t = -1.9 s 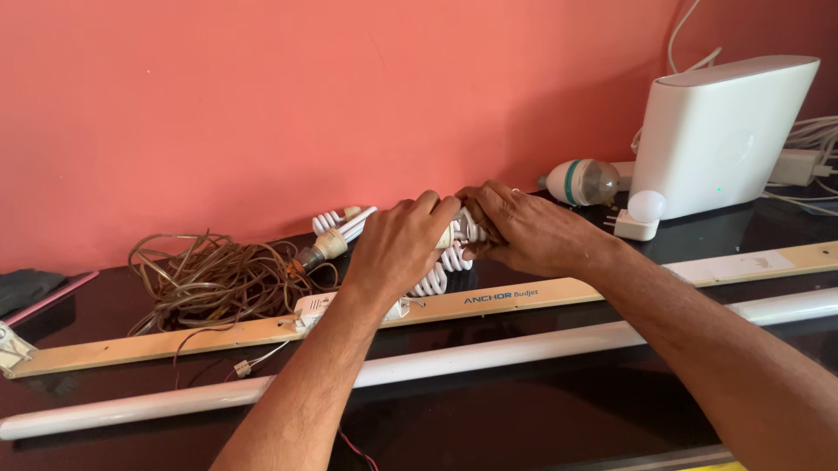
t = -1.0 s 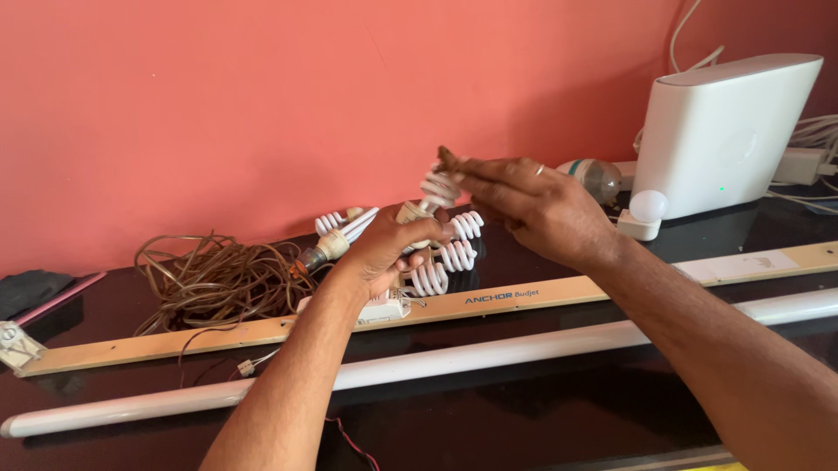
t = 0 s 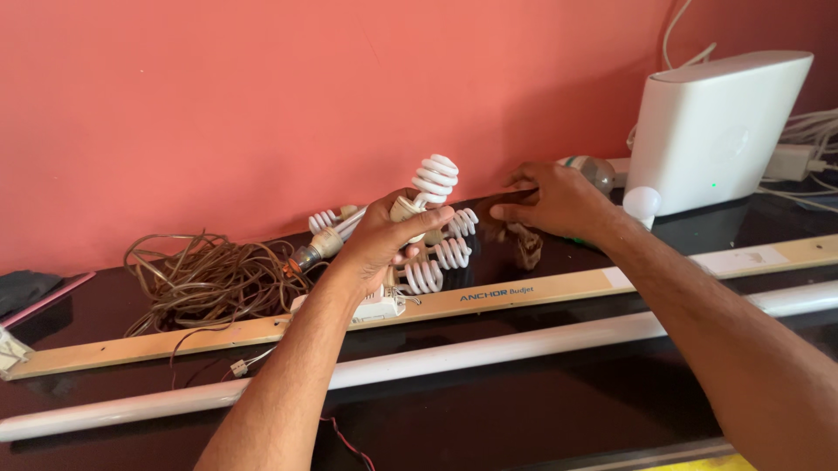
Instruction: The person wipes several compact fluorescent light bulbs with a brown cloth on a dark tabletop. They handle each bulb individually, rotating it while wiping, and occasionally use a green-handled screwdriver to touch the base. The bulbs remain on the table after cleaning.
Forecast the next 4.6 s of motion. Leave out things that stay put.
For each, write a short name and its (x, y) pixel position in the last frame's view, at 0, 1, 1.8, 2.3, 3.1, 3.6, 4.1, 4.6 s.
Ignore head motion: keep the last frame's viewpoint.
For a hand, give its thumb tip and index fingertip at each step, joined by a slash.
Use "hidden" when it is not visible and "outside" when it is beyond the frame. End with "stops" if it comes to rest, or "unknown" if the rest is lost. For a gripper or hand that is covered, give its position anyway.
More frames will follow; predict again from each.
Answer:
white spiral CFL bulb: (422, 198) (437, 215) (435, 213) (441, 216) (432, 211) (436, 216) (445, 226) (434, 217)
brown cloth: (516, 229) (498, 222) (486, 227) (490, 240) (505, 228) (492, 260) (498, 263) (492, 259)
left hand: (446, 214)/(439, 205) (453, 247)/(449, 216) (447, 227)/(457, 208) (454, 240)/(457, 218) (434, 234)/(427, 185) (437, 240)/(431, 182) (445, 253)/(432, 154) (440, 247)/(405, 160)
right hand: (493, 213)/(506, 184) (504, 167)/(500, 163) (486, 185)/(487, 174) (485, 191)/(482, 181) (490, 177)/(489, 166) (460, 219)/(453, 208) (464, 213)/(461, 201) (469, 223)/(464, 214)

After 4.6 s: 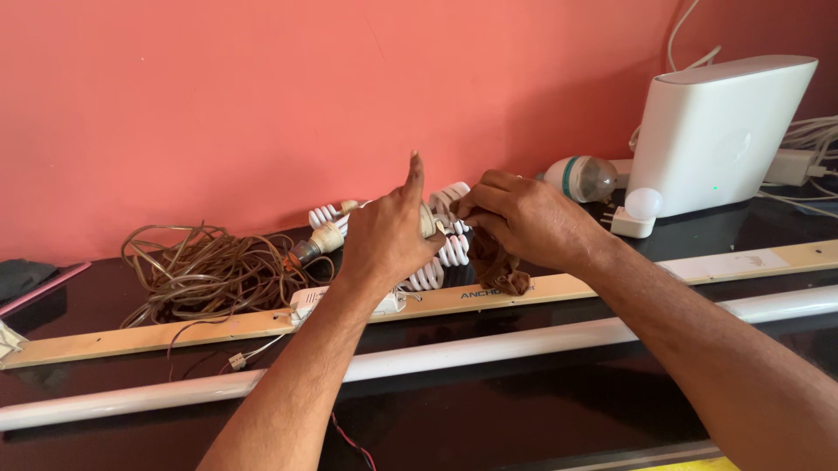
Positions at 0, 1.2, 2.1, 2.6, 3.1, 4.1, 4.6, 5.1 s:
white spiral CFL bulb: (436, 213) (420, 195) (448, 203) (444, 201) (430, 187) (411, 184) (420, 184) (448, 186)
brown cloth: (494, 256) (515, 221) (499, 186) (496, 182) (475, 181) (466, 248) (476, 237) (498, 242)
left hand: (442, 244)/(408, 156) (446, 216)/(428, 190) (481, 230)/(473, 211) (476, 224)/(467, 204) (465, 219)/(456, 185) (444, 204)/(435, 188) (454, 200)/(441, 193) (470, 215)/(461, 183)
right hand: (472, 220)/(467, 211) (507, 166)/(512, 160) (542, 124)/(527, 129) (545, 124)/(523, 129) (528, 134)/(504, 136) (467, 236)/(470, 207) (473, 218)/(480, 203) (480, 186)/(498, 180)

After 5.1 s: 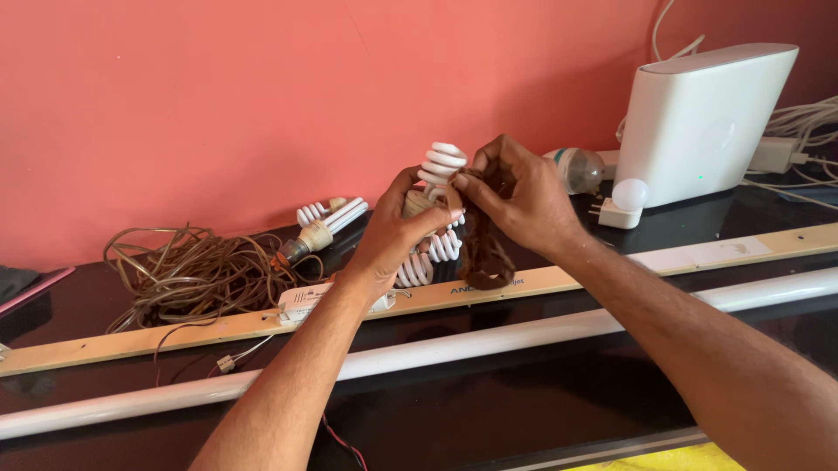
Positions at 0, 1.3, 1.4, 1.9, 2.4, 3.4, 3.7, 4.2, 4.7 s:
white spiral CFL bulb: (432, 183) (410, 177) (405, 177) (388, 176) (393, 175) (389, 174) (391, 177) (388, 176) (395, 174)
brown cloth: (483, 238) (461, 239) (458, 237) (435, 236) (437, 235) (440, 234) (439, 234) (434, 236) (432, 238)
green-handled screwdriver: hidden (532, 196) (498, 169) (473, 191) (467, 184) (464, 176) (461, 180) (459, 182) (452, 188)
left hand: (454, 212)/(445, 180) (424, 180)/(423, 177) (422, 173)/(422, 168) (400, 167)/(403, 176) (404, 169)/(407, 174) (415, 188)/(399, 161) (417, 196)/(391, 153) (419, 192)/(382, 149) (410, 205)/(384, 148)
right hand: (464, 183)/(482, 176) (523, 195)/(526, 178) (495, 176)/(507, 154) (475, 189)/(462, 178) (466, 188)/(457, 171) (473, 186)/(462, 164) (469, 190)/(460, 166) (469, 193)/(459, 172) (458, 200)/(449, 178)

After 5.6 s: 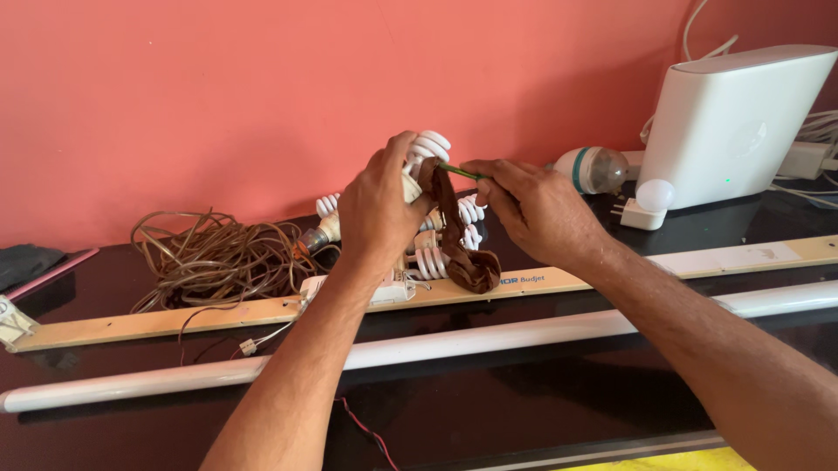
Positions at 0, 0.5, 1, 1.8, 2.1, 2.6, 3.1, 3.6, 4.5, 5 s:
white spiral CFL bulb: (419, 165) (419, 170) (413, 164) (409, 156) (411, 156) (436, 172) (436, 174) (436, 178) (448, 178) (449, 207)
brown cloth: (454, 232) (456, 230) (456, 229) (454, 229) (457, 229) (464, 239) (461, 242) (462, 248) (480, 220) (480, 205)
green-handled screwdriver: (473, 175) (476, 175) (479, 175) (484, 169) (514, 140) (583, 217) (574, 228) (596, 238) hidden hidden
left hand: (431, 195)/(411, 135) (441, 195)/(415, 145) (431, 194)/(411, 150) (429, 183)/(416, 144) (429, 182)/(421, 145) (453, 198)/(444, 159) (453, 200)/(444, 163) (453, 200)/(444, 161) (469, 218)/(462, 170) (477, 232)/(480, 203)
right hand: (480, 186)/(471, 165) (481, 187)/(470, 166) (484, 185)/(478, 167) (498, 186)/(486, 162) (532, 156)/(523, 136) (597, 226)/(598, 218) (580, 229)/(588, 215) (479, 271)/(479, 252) (487, 193)/(476, 186) (481, 215)/(468, 185)

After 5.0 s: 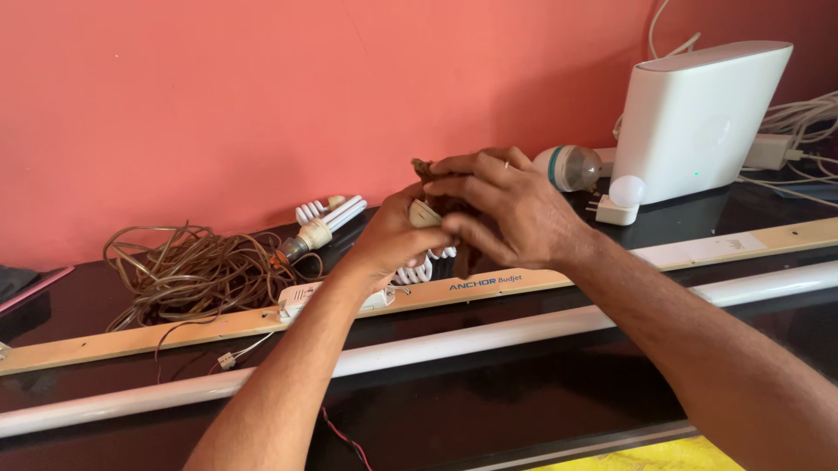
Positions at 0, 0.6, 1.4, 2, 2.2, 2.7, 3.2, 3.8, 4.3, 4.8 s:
white spiral CFL bulb: (424, 212) (465, 241) (444, 221) (435, 225) (425, 223) (411, 199) (435, 226) (429, 216) (442, 227) (464, 231)
brown cloth: (452, 209) (486, 232) (500, 143) (441, 192) (443, 202) (473, 185) (467, 200) (468, 192) (467, 203) (467, 197)
left hand: (452, 236)/(454, 207) (484, 271)/(468, 231) (448, 251)/(445, 206) (446, 256)/(450, 238) (439, 255)/(446, 232) (420, 235)/(428, 208) (443, 247)/(435, 206) (462, 242)/(441, 214) (446, 247)/(432, 205) (441, 216)/(440, 211)
right hand: (453, 219)/(439, 190) (487, 165)/(503, 185) (511, 131)/(500, 141) (458, 244)/(433, 186) (456, 241)/(444, 197) (474, 189)/(474, 180) (449, 206)/(445, 178) (453, 199)/(448, 180) (459, 193)/(457, 186) (477, 182)/(456, 205)

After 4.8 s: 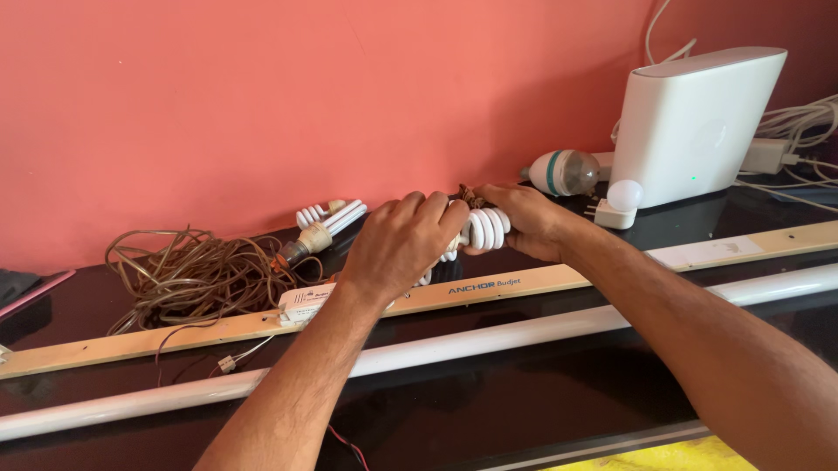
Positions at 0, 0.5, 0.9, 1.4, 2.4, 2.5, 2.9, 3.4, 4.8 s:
white spiral CFL bulb: (469, 232) (406, 177) (416, 181) (420, 191) (437, 209) (434, 214) (423, 220) (417, 229) (451, 227)
brown cloth: (471, 198) (490, 210) (476, 175) (450, 190) (472, 195) (460, 200) (439, 199) (444, 196) (488, 190)
left hand: (446, 216)/(444, 211) (423, 175)/(419, 187) (416, 173)/(424, 181) (436, 185)/(430, 179) (427, 231)/(415, 202) (431, 236)/(420, 202) (439, 245)/(439, 232) (442, 245)/(438, 239) (449, 263)/(447, 243)
right hand: (482, 183)/(461, 206) (483, 179)/(472, 195) (482, 175)/(472, 164) (439, 232)/(436, 159) (459, 194)/(446, 174) (452, 219)/(442, 178) (456, 226)/(425, 202) (469, 218)/(426, 199) (487, 210)/(490, 180)

